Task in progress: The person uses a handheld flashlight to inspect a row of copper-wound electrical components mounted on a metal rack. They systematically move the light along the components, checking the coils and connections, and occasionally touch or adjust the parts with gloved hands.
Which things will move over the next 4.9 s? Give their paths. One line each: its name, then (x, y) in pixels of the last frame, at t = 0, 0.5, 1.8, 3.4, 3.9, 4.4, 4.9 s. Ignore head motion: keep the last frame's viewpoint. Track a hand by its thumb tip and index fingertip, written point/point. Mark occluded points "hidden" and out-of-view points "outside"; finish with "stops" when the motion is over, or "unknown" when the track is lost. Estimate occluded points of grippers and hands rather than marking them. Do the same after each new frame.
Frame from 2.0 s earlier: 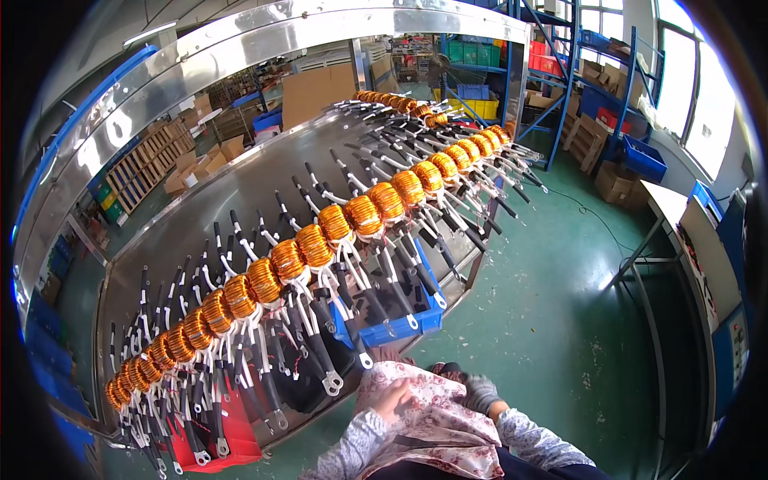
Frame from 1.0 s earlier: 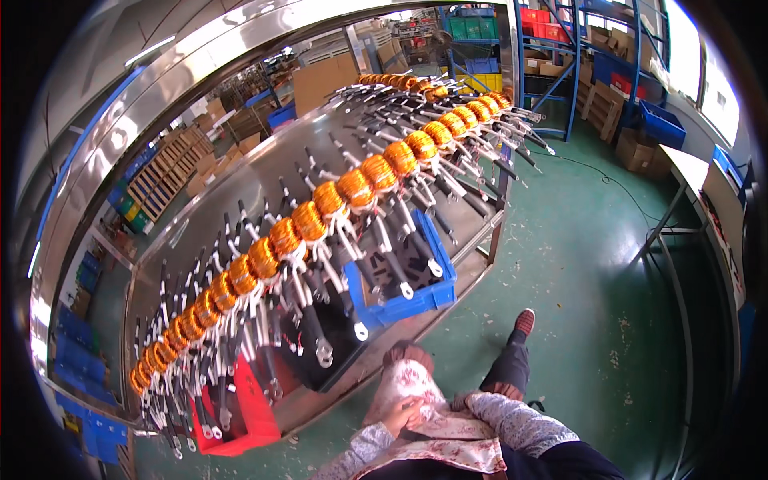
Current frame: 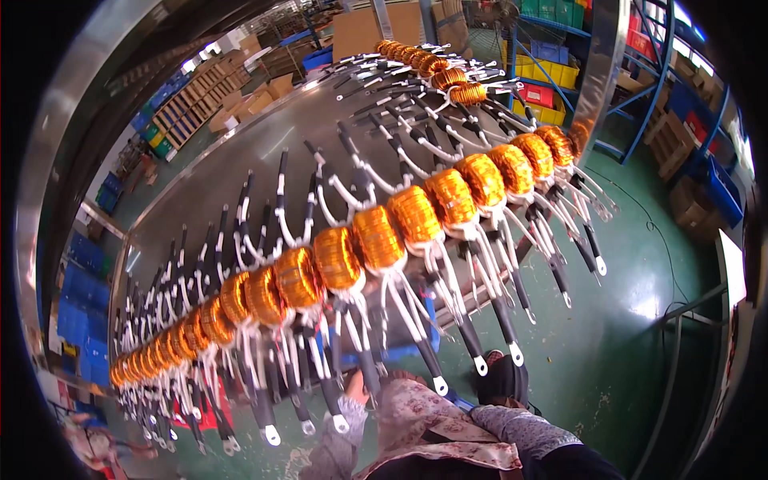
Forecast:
black heat-shrink sleeve: hidden hidden (464, 363) (387, 306) (390, 306) hidden hidden
left hand: (356, 358)/(368, 368) (392, 363)/(422, 377) (445, 354)/(454, 357) (426, 336)/(441, 330) (424, 340)/(439, 333) (386, 358)/(416, 355) (395, 358)/(422, 352)
right hand: (449, 405)/(450, 403) (448, 383)/(450, 373) (482, 355)/(448, 356) (408, 311)/(386, 316) (408, 315)/(390, 324) (439, 429)/(444, 410) (439, 420)/(445, 413)

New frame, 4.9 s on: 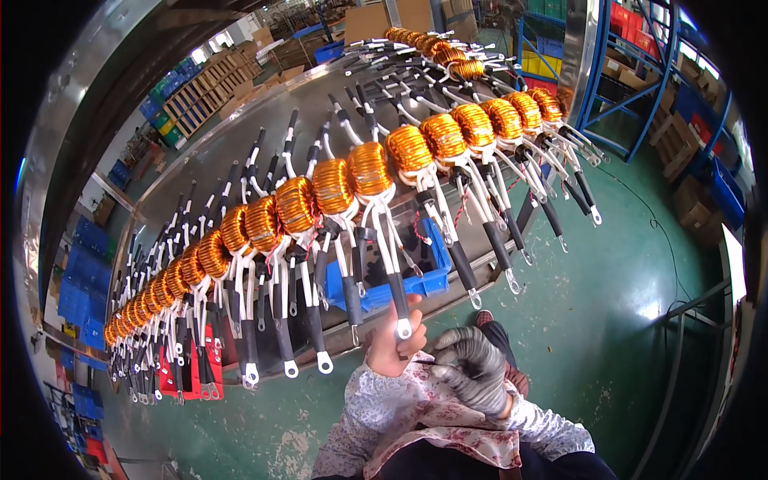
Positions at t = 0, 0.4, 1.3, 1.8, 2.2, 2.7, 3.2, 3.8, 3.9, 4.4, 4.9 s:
bunch of black sleeves: hidden hidden hidden hidden (403, 347) (419, 353) (435, 358) hidden hidden hidden hidden
black heat-shrink sleeve: (430, 362) (426, 305) (398, 261) (400, 243) hidden hidden hidden hidden hidden hidden hidden
black heat-shrink sleeve: hidden hidden hidden hidden hidden hidden hidden hidden (471, 295) (440, 267) (442, 252)
left hand: (391, 302)/(419, 301) (391, 326)/(405, 346) (401, 325)/(424, 336) (403, 323)/(424, 335) (382, 317)/(417, 333) (410, 316)/(446, 310) (428, 325)/(450, 328) (475, 303)/(484, 290) (463, 300)/(466, 287) (439, 304)/(443, 315) (439, 301)/(440, 313)
right hand: (434, 369)/(441, 361) (444, 291)/(413, 310) (415, 245)/(392, 257) (416, 237)/(400, 256) (429, 252)/(397, 274) (433, 346)/(437, 333) (445, 344)/(450, 331) (481, 315)/(450, 319) (486, 279)/(441, 293) (453, 269)/(433, 279) (450, 250)/(426, 256)

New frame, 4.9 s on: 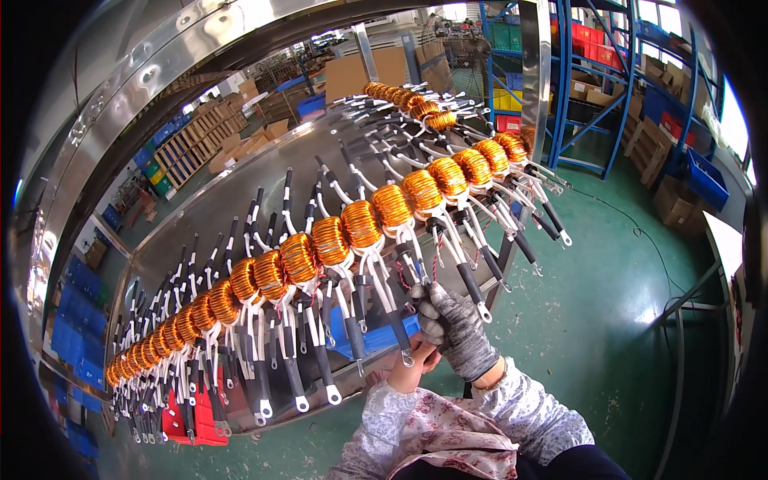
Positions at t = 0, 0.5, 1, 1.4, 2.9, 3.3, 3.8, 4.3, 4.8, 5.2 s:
black heat-shrink sleeve: (427, 288) (426, 268) (425, 259) stops
black heat-shrink sleeve: hidden hidden hidden hidden (428, 300) (418, 294) (416, 277) (408, 258) stops
left hand: (432, 335)/(433, 346) (430, 337)/(445, 344) (421, 337)/(438, 338) (422, 334)/(431, 324) (442, 332)/(446, 332) (442, 341)/(445, 343) (442, 342)/(442, 351) (448, 339)/(444, 353) (416, 349)/(449, 357) (401, 351)/(439, 364)
right hand: (435, 287)/(415, 294) (442, 264)/(422, 282) (451, 292)/(430, 306) (447, 386)/(436, 374) (439, 297)/(424, 304) (427, 290)/(414, 303) (422, 271)/(412, 282) (421, 270)/(405, 276) (405, 282)/(389, 284) (430, 380)/(432, 357)

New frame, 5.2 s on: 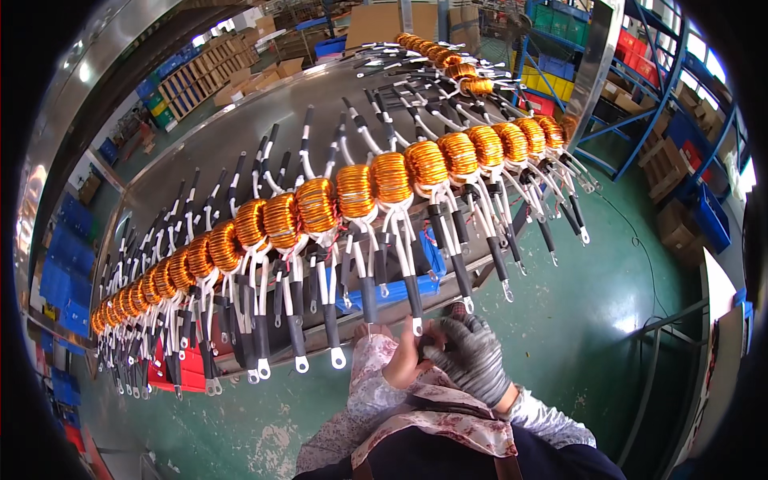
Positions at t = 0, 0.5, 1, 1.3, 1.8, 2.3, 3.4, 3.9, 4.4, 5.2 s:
bunch of black sleeves: (426, 348) (448, 351) (472, 353) (490, 334) hidden hidden hidden (476, 337) (474, 348) hidden
black heat-shrink sleeve: hidden hidden (529, 271) (501, 281) (518, 268) (496, 257) (491, 219) (496, 218) (496, 218) hidden
black heat-shrink sleeve: hidden hidden hidden hidden hidden hidden hidden hidden (491, 319) (481, 260)
left hand: (406, 315)/(440, 333) (410, 321)/(451, 324) (470, 328)/(489, 343) (490, 303)/(488, 342) (502, 287)/(509, 302) (491, 299)/(500, 281) (488, 295)/(496, 299) (466, 298)/(499, 305) (460, 304)/(491, 307) (484, 303)/(489, 308)
right hand: (434, 349)/(440, 327) (437, 352)/(440, 332) (542, 290)/(523, 282) (506, 283)/(492, 280) (532, 249)/(512, 256) (513, 245)/(494, 252) (498, 215)/(486, 224) (533, 240)/(489, 252) (483, 347)/(492, 335) (494, 253)/(468, 257)

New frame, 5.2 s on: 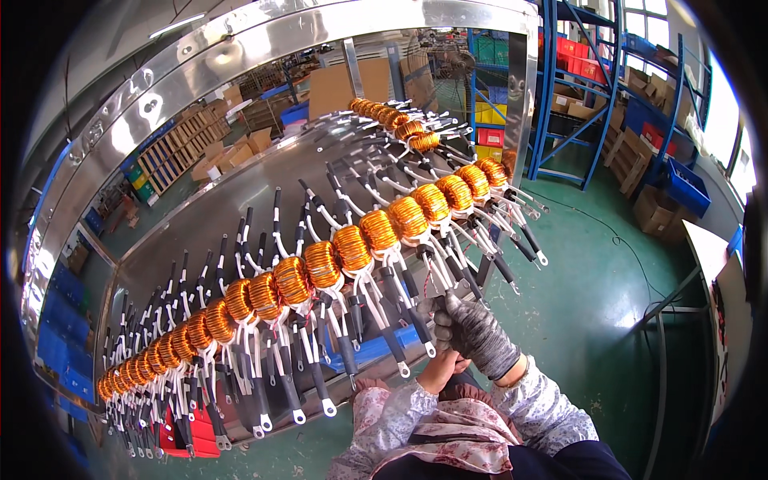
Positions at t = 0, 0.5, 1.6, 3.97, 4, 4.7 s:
bunch of black sleeves: hidden hidden (450, 376) (411, 404) stops
black heat-shrink sleeve: (439, 306) (439, 287) hidden hidden hidden hidden
left hand: (460, 342)/(467, 345) (459, 336)/(465, 337) (443, 342)/(467, 337) (412, 395)/(418, 400) stops
right hand: (448, 298)/(429, 305) (439, 288)/(428, 298) (466, 364)/(469, 352) (464, 293)/(452, 295) stops

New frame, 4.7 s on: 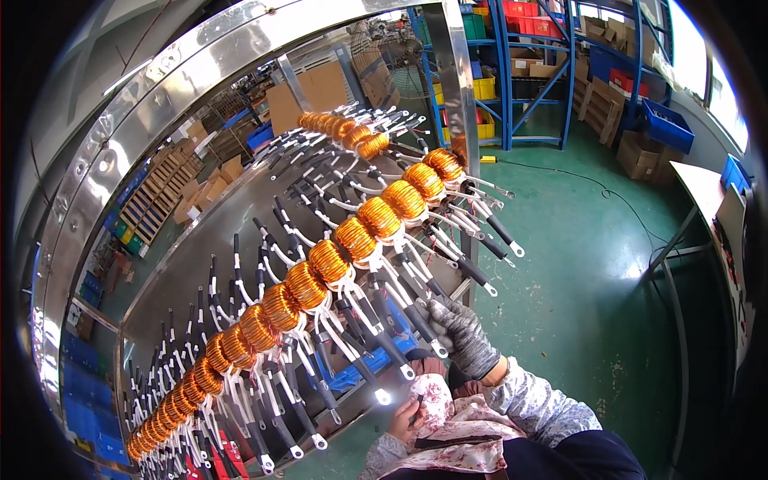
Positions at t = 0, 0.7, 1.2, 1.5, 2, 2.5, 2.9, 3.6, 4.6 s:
black heat-shrink sleeve: (434, 289) (437, 289) (437, 289) (437, 288) (427, 288) (406, 265) (409, 265) hidden hidden
left hand: (416, 402)/(424, 406) (416, 403)/(424, 406) (416, 403)/(424, 406) (415, 401)/(424, 405) (417, 401)/(424, 406) (416, 401)/(425, 405) (419, 401)/(427, 404) (462, 347)/(477, 353) (441, 323)/(457, 327)
right hand: (438, 301)/(427, 308) (440, 300)/(422, 294) (439, 301)/(424, 296) (437, 298)/(424, 298) (431, 288)/(423, 300) (419, 268)/(408, 282) (426, 273)/(416, 285) (492, 337)/(479, 335) (437, 260)/(423, 275)

